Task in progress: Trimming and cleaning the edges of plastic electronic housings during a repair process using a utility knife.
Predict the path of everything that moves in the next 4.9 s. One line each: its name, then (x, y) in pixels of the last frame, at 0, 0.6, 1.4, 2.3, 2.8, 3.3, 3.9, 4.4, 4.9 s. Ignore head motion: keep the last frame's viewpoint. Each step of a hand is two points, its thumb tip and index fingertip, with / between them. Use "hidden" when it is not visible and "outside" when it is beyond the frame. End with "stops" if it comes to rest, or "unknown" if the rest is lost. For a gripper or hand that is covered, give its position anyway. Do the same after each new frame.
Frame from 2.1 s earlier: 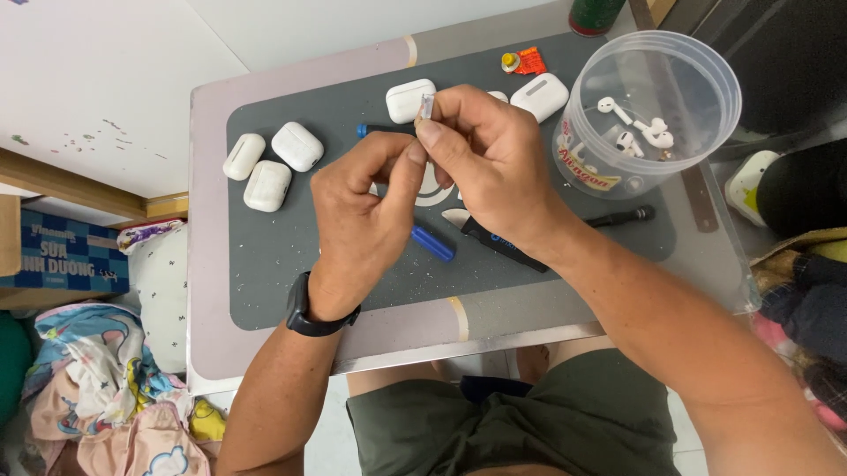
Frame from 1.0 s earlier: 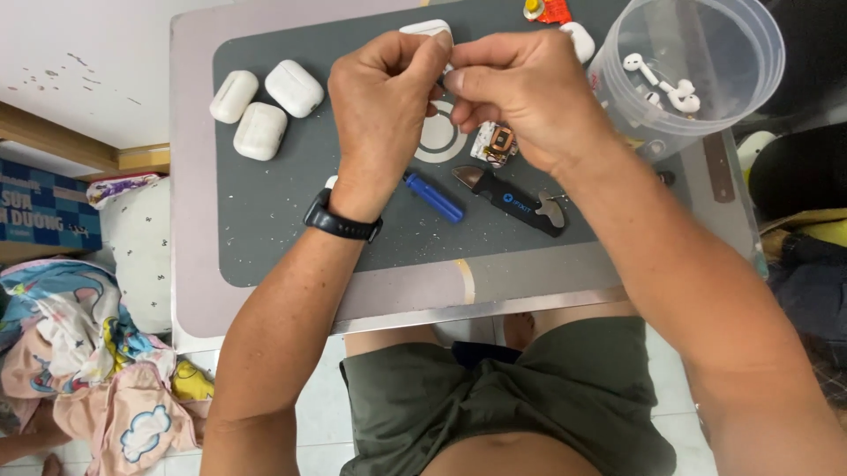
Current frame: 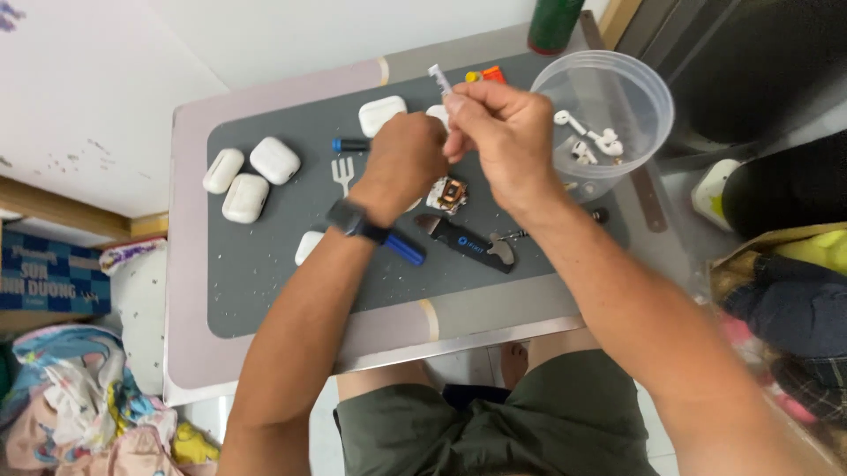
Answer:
small silver metal hinge: (439, 79) (418, 107) (429, 93) (417, 106) (411, 113) (410, 116) (422, 97) (412, 102) (412, 106)
white earbud case lid: (420, 142) (404, 107) (418, 112) (406, 104) (393, 124) (389, 123) (393, 107) (406, 109) (405, 111)
left hand: (439, 151)/(432, 162) (401, 104)/(402, 82) (430, 128)/(426, 101) (418, 125)/(405, 71) (402, 111)/(405, 99) (399, 114)/(398, 95) (397, 111)/(392, 72) (400, 108)/(390, 73) (398, 104)/(385, 77)
right hand: (446, 101)/(438, 111) (428, 120)/(420, 128) (437, 112)/(424, 119) (429, 122)/(422, 135) (423, 133)/(417, 143) (422, 137)/(413, 149) (434, 120)/(423, 132) (431, 126)/(421, 134) (431, 130)/(419, 133)

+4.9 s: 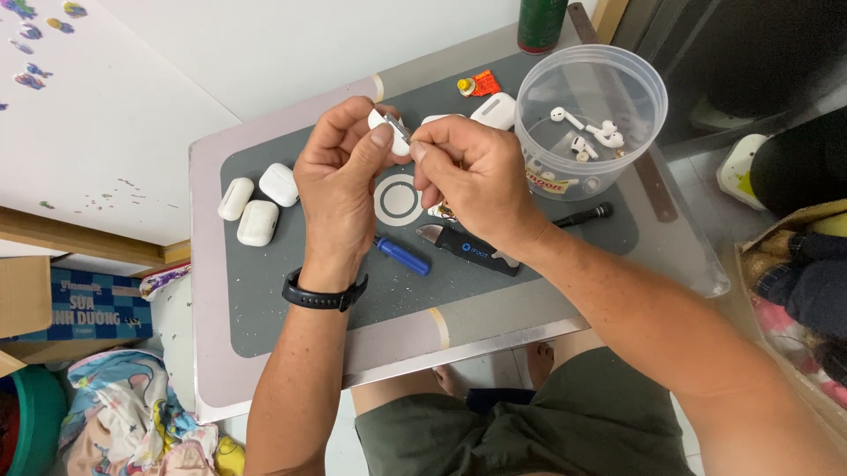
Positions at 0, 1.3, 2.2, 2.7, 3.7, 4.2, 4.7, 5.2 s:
small silver metal hinge: (398, 127) (394, 130) (395, 152) (396, 142) (403, 134) stops
white earbud case lid: (389, 134) (386, 131) (383, 156) (399, 151) (407, 138) stops
left hand: (384, 126)/(371, 102) (394, 137)/(375, 98) (381, 167)/(381, 136) (396, 150)/(398, 139) (391, 140)/(402, 129) (390, 143)/(413, 137) (391, 151)/(404, 154) (397, 149)/(405, 165)
right hand: (418, 148)/(407, 151) (410, 154)/(406, 141) (408, 166)/(401, 163) (418, 148)/(412, 140) (401, 159)/(412, 98) (408, 152)/(410, 102) (416, 155)/(402, 114) (405, 161)/(408, 115)

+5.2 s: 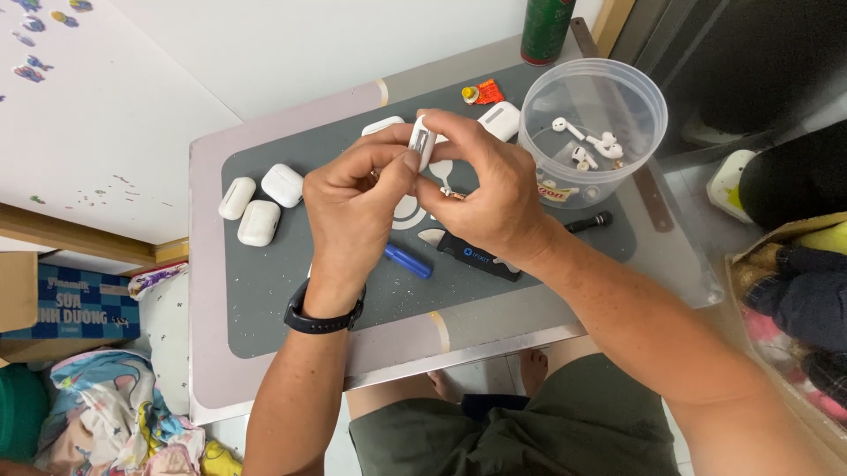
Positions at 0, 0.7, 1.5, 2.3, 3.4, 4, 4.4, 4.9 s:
left hand: (413, 155)/(421, 170) (423, 162)/(422, 152) (423, 163)/(421, 139) (410, 148)/(410, 129) (430, 154)/(423, 123) (421, 152)/(409, 126) (432, 172)/(419, 123) (423, 162)/(408, 130)
right hand: (418, 166)/(426, 122) (421, 166)/(434, 126) (428, 157)/(433, 127) (424, 148)/(416, 151) (443, 133)/(424, 121) (445, 146)/(430, 123) (448, 131)/(430, 139) (442, 136)/(433, 150)

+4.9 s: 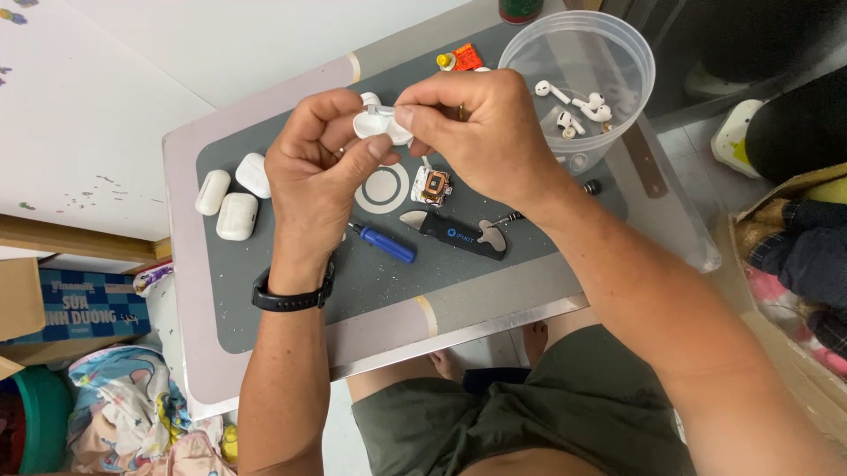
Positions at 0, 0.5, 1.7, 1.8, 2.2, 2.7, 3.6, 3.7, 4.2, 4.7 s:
small silver metal hinge: (381, 111) (381, 110) (365, 112) (365, 110) (364, 116) (367, 112) (370, 106) (370, 106) (366, 115) (374, 120)
white earbud case lid: (383, 127) (379, 128) (369, 122) (369, 120) (369, 121) (370, 119) stops
left hand: (384, 141)/(366, 106) (386, 141)/(367, 114) (363, 140)/(344, 78) (364, 140)/(345, 80) (364, 135)/(352, 93) (369, 132)/(358, 106) (368, 130)/(352, 108) (370, 135)/(340, 92) (369, 130)/(353, 99) (369, 132)/(358, 104)
right hand: (402, 110)/(395, 126) (398, 110)/(391, 122) (380, 139)/(363, 102) (382, 137)/(363, 121) (384, 134)/(365, 109) (386, 134)/(375, 98) (388, 130)/(381, 96) (387, 130)/(381, 98) (393, 129)/(381, 93) (392, 105)/(386, 104)

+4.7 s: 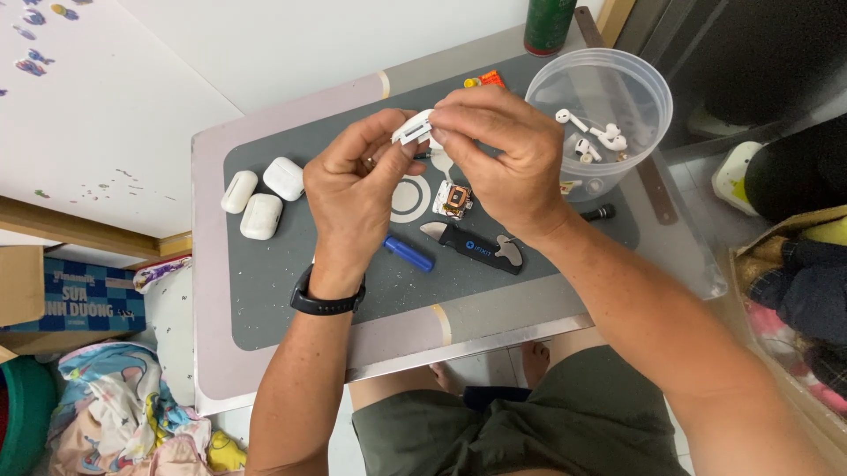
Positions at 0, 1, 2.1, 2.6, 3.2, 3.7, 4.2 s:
small silver metal hinge: (416, 132) (419, 129) (433, 113) (429, 115) (427, 115) (418, 139) (418, 135)
white earbud case lid: (413, 126) (420, 129) (435, 127) (432, 129) (429, 129) (421, 150) (420, 149)
earbud case inner assembly with copper coil: (453, 200) (453, 200) (453, 200) (453, 200) (423, 186) (392, 181) (376, 164)
left hand: (409, 143)/(401, 116) (409, 141)/(403, 114) (404, 154)/(421, 159) (407, 193)/(430, 161) (416, 198)/(421, 184) (405, 182)/(391, 177) (385, 161)/(379, 159)
right hand: (435, 119)/(431, 118) (437, 125)/(431, 113) (441, 110)/(444, 129) (446, 115)/(432, 127) (443, 116)/(428, 119) (427, 140)/(423, 131) (425, 137)/(423, 133)

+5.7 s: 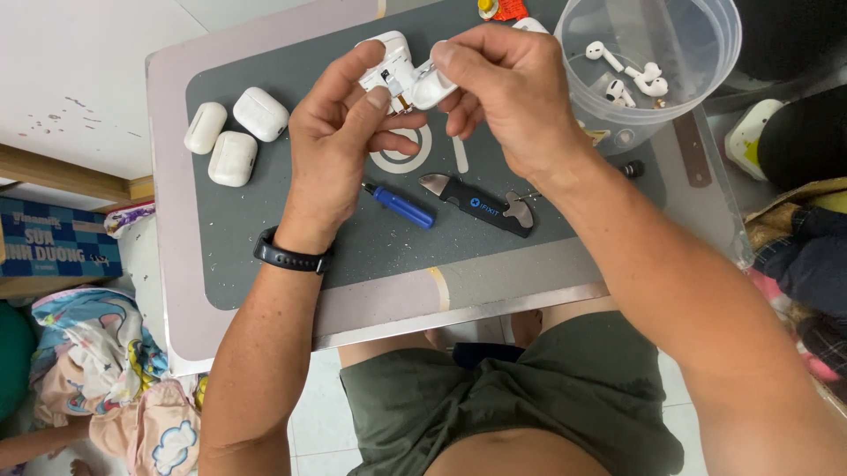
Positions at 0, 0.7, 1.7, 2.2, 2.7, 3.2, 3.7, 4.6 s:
small silver metal hinge: (425, 69) (411, 104) (409, 101) (414, 95) (410, 112) (400, 138) stops
white earbud case lid: (434, 87) (426, 115) (422, 118) (428, 114) (425, 128) (416, 150) stops
earbud case inner assembly with copper coil: (389, 79) (366, 101) (326, 109) (372, 117) (376, 130) (385, 138) (389, 142) (386, 135)
left hand: (383, 93)/(385, 49) (392, 119)/(370, 86) (307, 97)/(361, 74) (360, 110)/(382, 40) (388, 163)/(390, 77) (399, 176)/(400, 113) (398, 183)/(414, 121) (408, 168)/(411, 108)
right hand: (436, 51)/(431, 68) (418, 80)/(414, 86) (419, 87)/(411, 89) (430, 81)/(416, 80) (421, 96)/(412, 98) (409, 115)/(406, 123) (414, 119)/(411, 127) (407, 126)/(402, 129)

